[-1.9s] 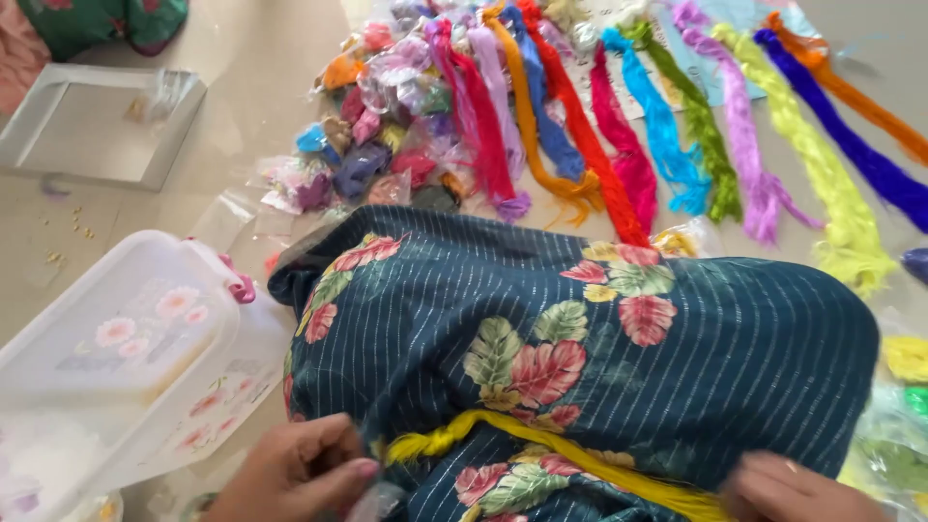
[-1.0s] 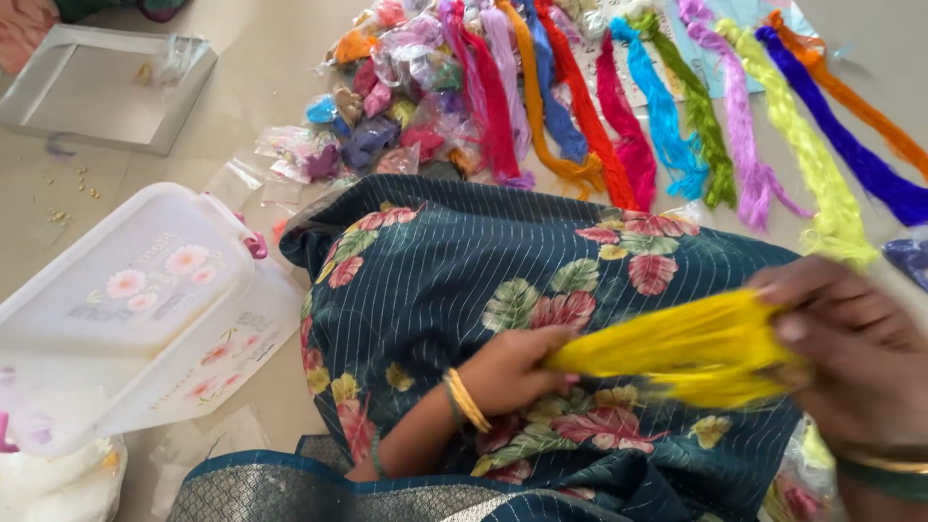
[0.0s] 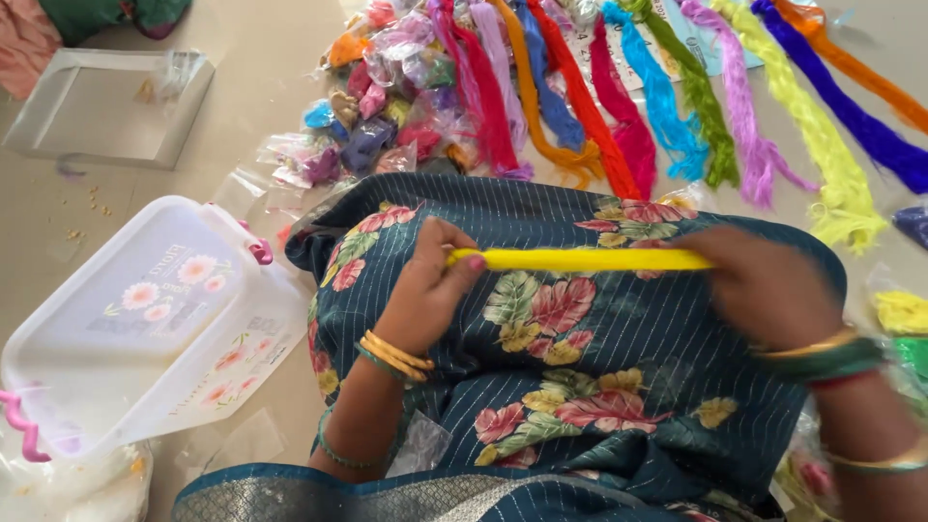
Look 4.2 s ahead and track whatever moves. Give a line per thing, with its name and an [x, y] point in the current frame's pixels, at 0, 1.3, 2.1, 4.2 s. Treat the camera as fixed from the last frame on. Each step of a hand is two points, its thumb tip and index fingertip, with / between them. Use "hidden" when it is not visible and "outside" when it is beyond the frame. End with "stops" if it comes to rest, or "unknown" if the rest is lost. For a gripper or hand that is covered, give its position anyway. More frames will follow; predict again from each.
left hand: [485, 258]/[469, 246] [466, 239]/[475, 227] [457, 233]/[465, 221] [459, 235]/[465, 224]
right hand: [716, 268]/[678, 243] [720, 232]/[705, 203] [858, 258]/[847, 228] [801, 220]/[799, 189]

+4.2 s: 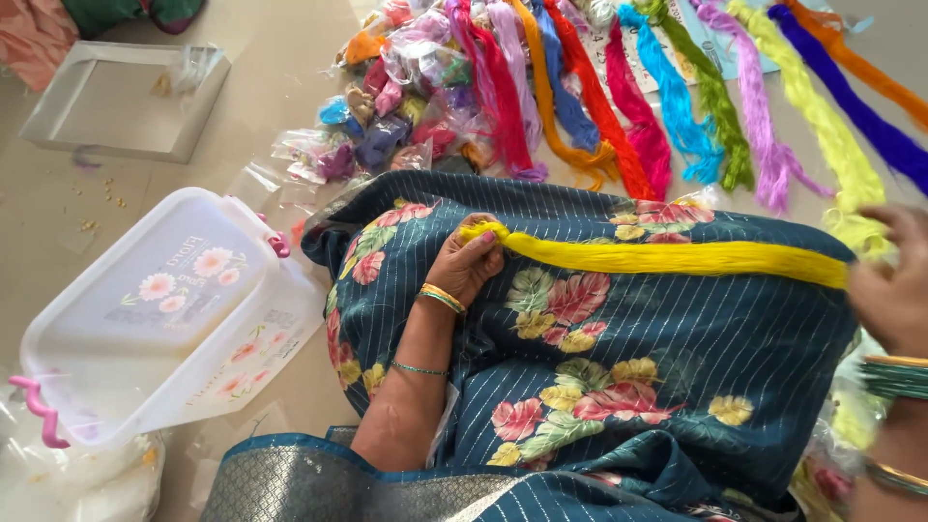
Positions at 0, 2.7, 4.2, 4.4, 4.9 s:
golden yellow thread bundle: [660, 258] [651, 272] [660, 277] [666, 278] [670, 275]
left hand: [488, 234]/[493, 223] [481, 233]/[486, 218] [503, 251]/[506, 222] [507, 252]/[510, 235] [507, 248]/[511, 235]

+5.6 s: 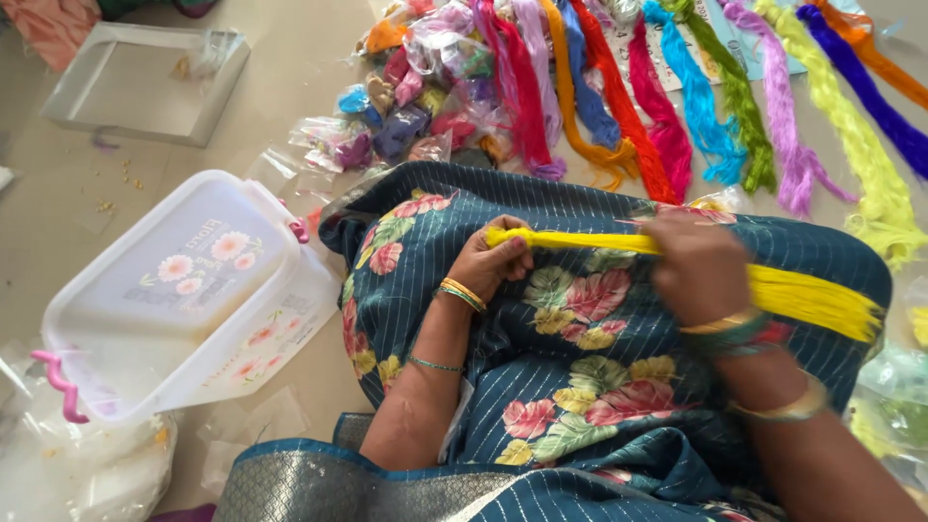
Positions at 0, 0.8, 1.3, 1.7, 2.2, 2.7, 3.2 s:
golden yellow thread bundle: [645, 245] [695, 277] [691, 257] [696, 289] [727, 291] [692, 283] [691, 280]
right hand: [656, 255]/[639, 229] [593, 268]/[584, 203] [864, 277]/[838, 252] [894, 311]/[893, 269] [580, 281]/[590, 269] [902, 317]/[893, 304] [562, 256]/[551, 213]

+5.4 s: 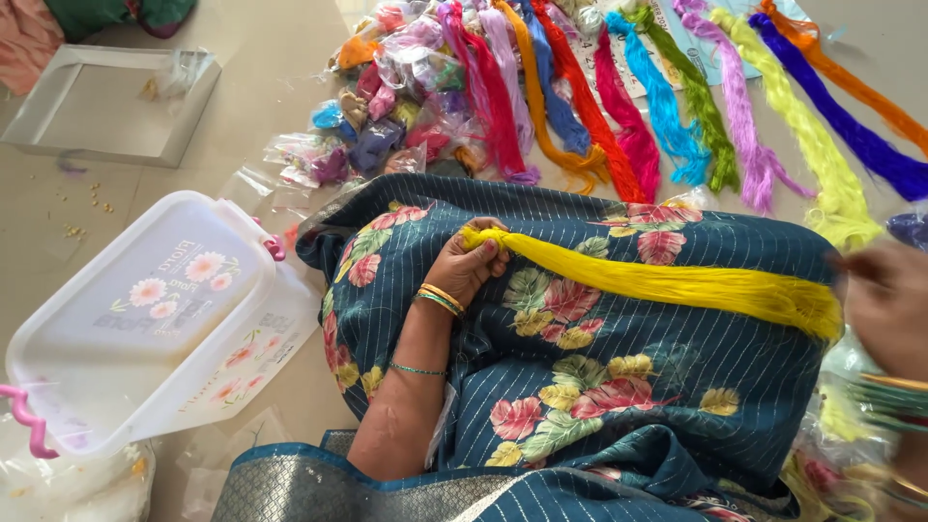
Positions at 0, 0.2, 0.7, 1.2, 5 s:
golden yellow thread bundle: [655, 283] [684, 284] [638, 278] [661, 289] [660, 272]
right hand: [773, 267]/[774, 248] [589, 269]/[593, 243] [781, 329]/[765, 318] [713, 255]/[728, 224] unknown

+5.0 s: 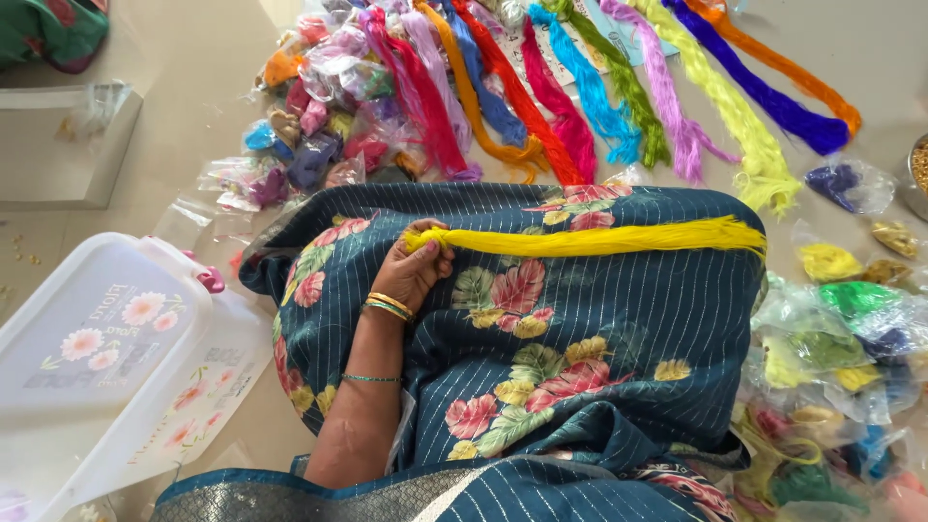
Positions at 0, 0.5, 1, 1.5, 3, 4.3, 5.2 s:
golden yellow thread bundle: [587, 242] [590, 237] [587, 239] [593, 235] [588, 271] [573, 273] [597, 258]

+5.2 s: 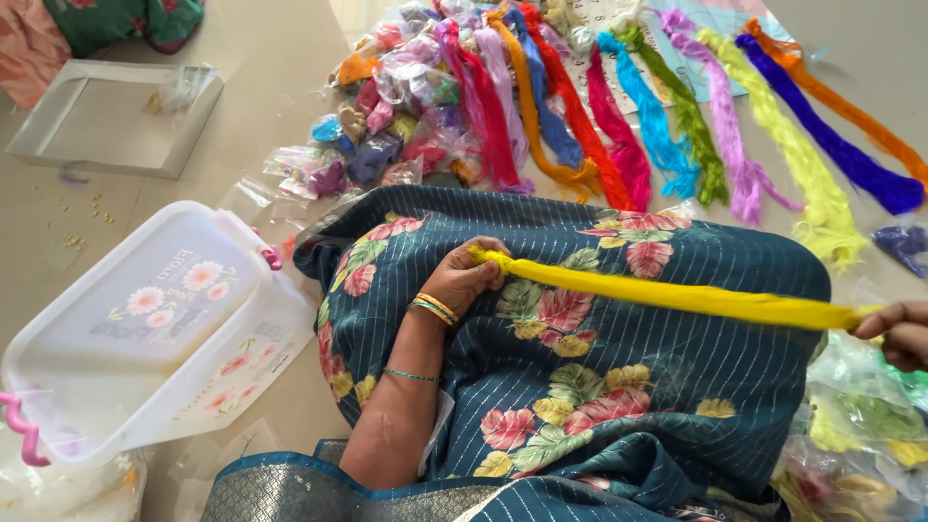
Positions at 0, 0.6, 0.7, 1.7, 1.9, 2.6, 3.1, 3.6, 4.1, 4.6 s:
golden yellow thread bundle: [667, 296] [655, 298] [654, 294] [683, 306] [659, 305] [652, 307] [667, 310] [666, 309] [646, 319] [699, 335]
left hand: [494, 265]/[503, 251] [494, 268]/[496, 251] [493, 267]/[497, 254] [498, 266]/[505, 252] [494, 268]/[500, 254] [495, 261]/[502, 247] [492, 264]/[496, 253] [550, 296]/[561, 251] [600, 319]/[602, 287] [540, 302]/[538, 287]
right hand: [876, 337]/[861, 328] [526, 286]/[501, 241] [567, 272]/[535, 246] [606, 285]/[592, 246] [550, 287]/[531, 252] [871, 371]/[860, 333] [546, 275]/[530, 253] [677, 291]/[670, 285] [641, 297]/[634, 285] [863, 334]/[841, 315]

